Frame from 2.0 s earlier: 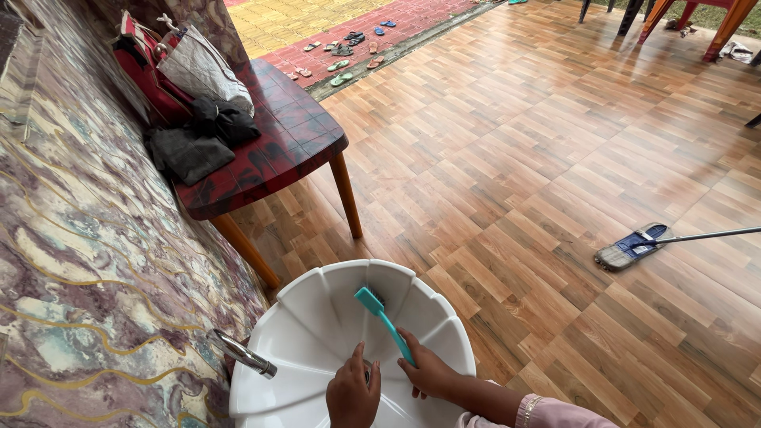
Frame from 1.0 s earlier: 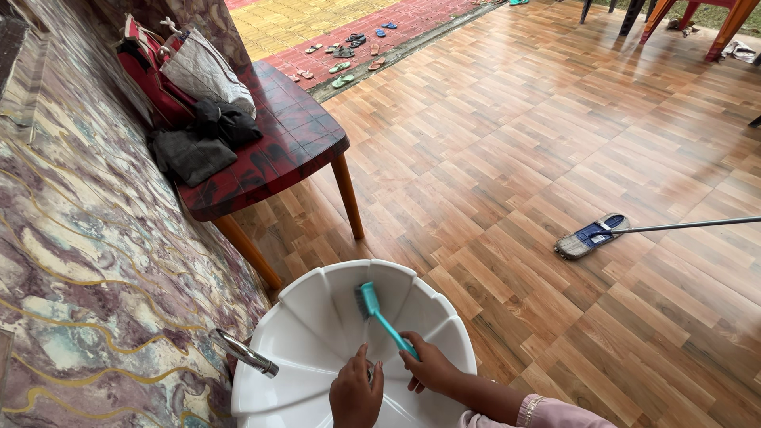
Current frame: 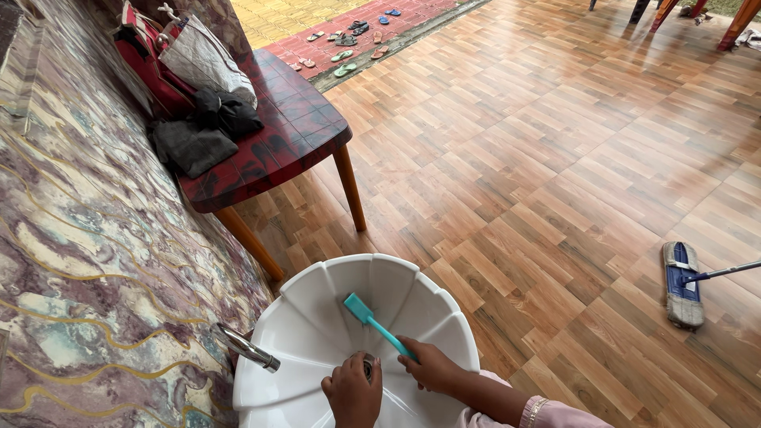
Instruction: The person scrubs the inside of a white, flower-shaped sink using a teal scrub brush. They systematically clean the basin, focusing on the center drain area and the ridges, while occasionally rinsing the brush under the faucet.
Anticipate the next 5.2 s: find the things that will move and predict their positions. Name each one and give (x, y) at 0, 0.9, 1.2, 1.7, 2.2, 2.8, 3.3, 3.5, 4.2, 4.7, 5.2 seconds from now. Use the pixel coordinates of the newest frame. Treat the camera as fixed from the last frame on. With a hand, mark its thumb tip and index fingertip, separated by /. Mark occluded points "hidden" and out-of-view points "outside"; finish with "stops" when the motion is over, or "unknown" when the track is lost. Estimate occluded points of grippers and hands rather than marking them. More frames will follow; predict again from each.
teal scrub brush: (385, 333) (382, 336) (387, 381) (381, 337) (373, 374) (374, 335) (386, 364) (376, 329) (381, 385) (386, 389) (423, 407)
left hand: (377, 361)/(364, 356) (374, 356)/(345, 339) (377, 356)/(349, 339) (372, 359)/(346, 343) (354, 353)/(331, 340) (329, 419)/(309, 410) (324, 413)/(304, 407) (323, 419)/(303, 416) outside (325, 427)/(297, 418) (325, 419)/(295, 402)
right hand: (399, 367)/(394, 347) (396, 372)/(392, 351) (400, 389)/(390, 371) (398, 373)/(392, 350) (391, 383)/(383, 360) (395, 372)/(386, 348) (411, 355)/(394, 343) (403, 351)/(385, 340) (411, 391)/(394, 379) (410, 388)/(393, 370) (441, 408)/(429, 399)

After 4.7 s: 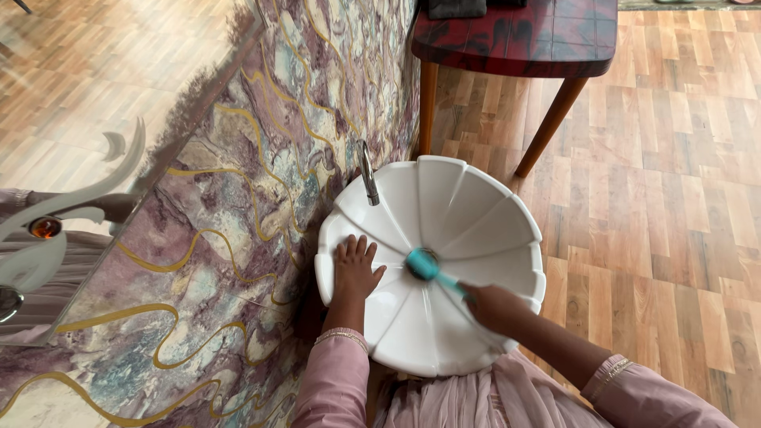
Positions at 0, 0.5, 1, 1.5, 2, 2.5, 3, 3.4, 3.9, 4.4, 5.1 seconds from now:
teal scrub brush: (447, 282) (464, 318) (450, 318) (467, 326) (471, 324) (456, 315) (420, 297) (429, 261) (406, 259) (428, 255) (423, 276)
left hand: (384, 266)/(370, 245) (388, 261)/(376, 233) (385, 260)/(376, 234) (374, 253)/(372, 229) stops
right hand: (466, 297)/(463, 275) (478, 331)/(472, 318) (469, 333)/(463, 317) (483, 335)/(477, 326) (491, 343)/(491, 336) (476, 323)/(477, 324) (440, 308)/(434, 300) (444, 287)/(442, 274) (432, 281)/(426, 270) (448, 281)/(444, 266) (442, 295)/(436, 283)

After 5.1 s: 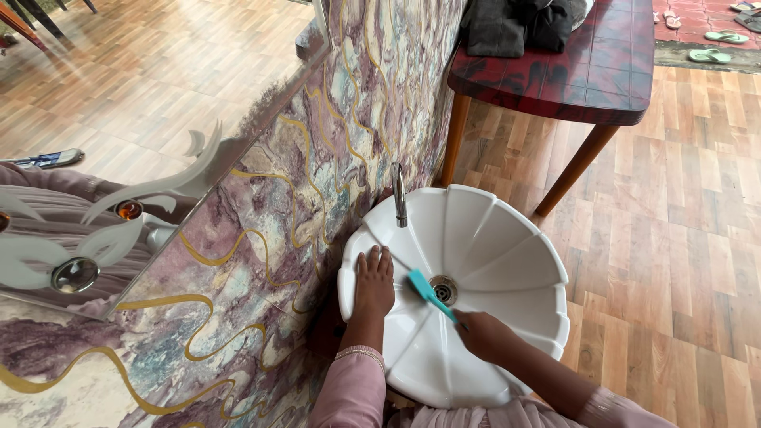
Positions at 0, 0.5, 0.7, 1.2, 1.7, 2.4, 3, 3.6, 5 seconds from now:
teal scrub brush: (441, 306) (435, 304) (481, 346) (481, 345) (475, 313) (537, 331) (558, 339) (581, 311) (497, 327)
right hand: (459, 327)/(453, 314) (457, 326)/(451, 312) (500, 356)/(495, 348) (504, 356)/(498, 345) (493, 342)/(495, 316) (549, 360)/(552, 346) (581, 367)/(571, 342) (607, 349)/(600, 326) (527, 343)/(518, 326)

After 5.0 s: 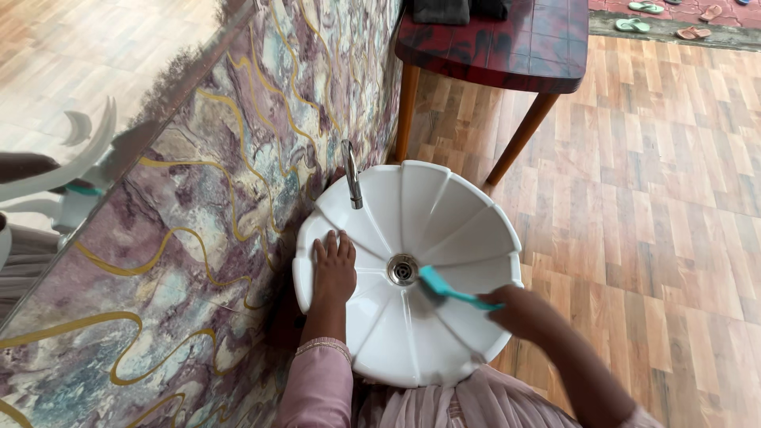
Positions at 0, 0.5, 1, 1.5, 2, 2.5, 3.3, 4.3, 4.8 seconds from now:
teal scrub brush: (464, 297) (438, 290) (426, 289) (468, 269) (491, 265) (445, 317) (449, 289) (423, 239) (408, 212)
left hand: (351, 260)/(348, 234) (351, 259)/(349, 232) (350, 258)/(349, 230) (356, 260)/(354, 232) (355, 262)/(352, 234) (331, 269)/(321, 245) (406, 301)/(382, 277) (409, 270)/(385, 261) (412, 255)/(400, 266)
right hand: (493, 310)/(484, 295) (468, 312)/(456, 291) (460, 320)/(447, 295) (481, 298)/(476, 272) (484, 318)/(483, 291) (480, 331)/(464, 318) (479, 304)/(458, 285) (449, 236)/(425, 227) (438, 229)/(415, 218)

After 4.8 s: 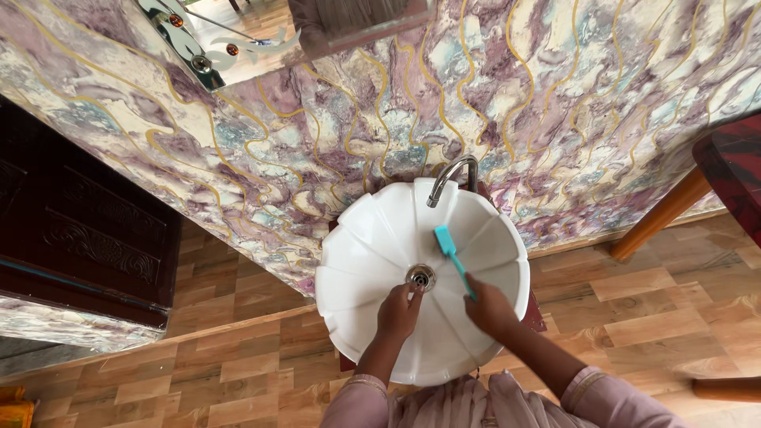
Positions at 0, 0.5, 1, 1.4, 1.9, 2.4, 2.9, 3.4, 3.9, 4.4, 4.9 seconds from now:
teal scrub brush: (459, 265) (367, 255) (417, 254) (443, 254) (421, 224) (384, 223) (387, 221) (394, 225) (360, 257) (369, 275) (354, 284)
left hand: (423, 290)/(414, 288) (377, 266)/(372, 238) (419, 271)/(418, 241) (430, 271)/(437, 239) (411, 237)/(406, 229) (393, 243)/(384, 214) (393, 242)/(384, 214) (398, 247)/(388, 218) (370, 280)/(364, 251) (388, 299)/(382, 271) (400, 320)/(394, 295)
right hand: (463, 301)/(460, 275) (446, 326)/(446, 305) (456, 326)/(459, 315) (450, 331)/(464, 336) (454, 332)/(469, 335) (455, 331)/(470, 335) (454, 331)/(468, 333) (453, 330)/(467, 334) (453, 332)/(466, 334) (453, 321)/(457, 298) (452, 313)/(458, 285)

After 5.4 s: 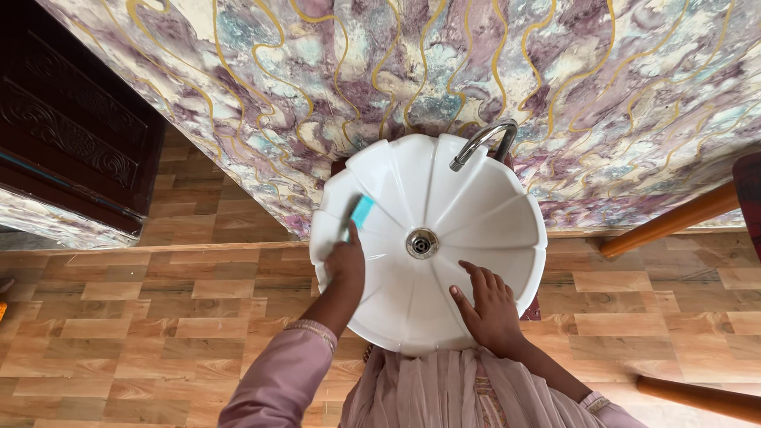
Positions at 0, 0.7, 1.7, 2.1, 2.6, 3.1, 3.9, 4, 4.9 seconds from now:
teal scrub brush: (347, 235) (429, 300) (465, 296) (456, 328) (465, 294) (464, 328) (464, 345) (451, 327) (452, 264)
left hand: (379, 272)/(374, 264) (374, 271)/(366, 257) (366, 268)/(360, 257) stops
right hand: (455, 288)/(464, 264) (429, 306)/(435, 277) (455, 296)/(449, 288) (451, 323)/(439, 318) (458, 300)/(451, 293) (460, 336)/(440, 320) (455, 338)/(435, 319) (443, 333)/(427, 314) (449, 282)/(452, 280)

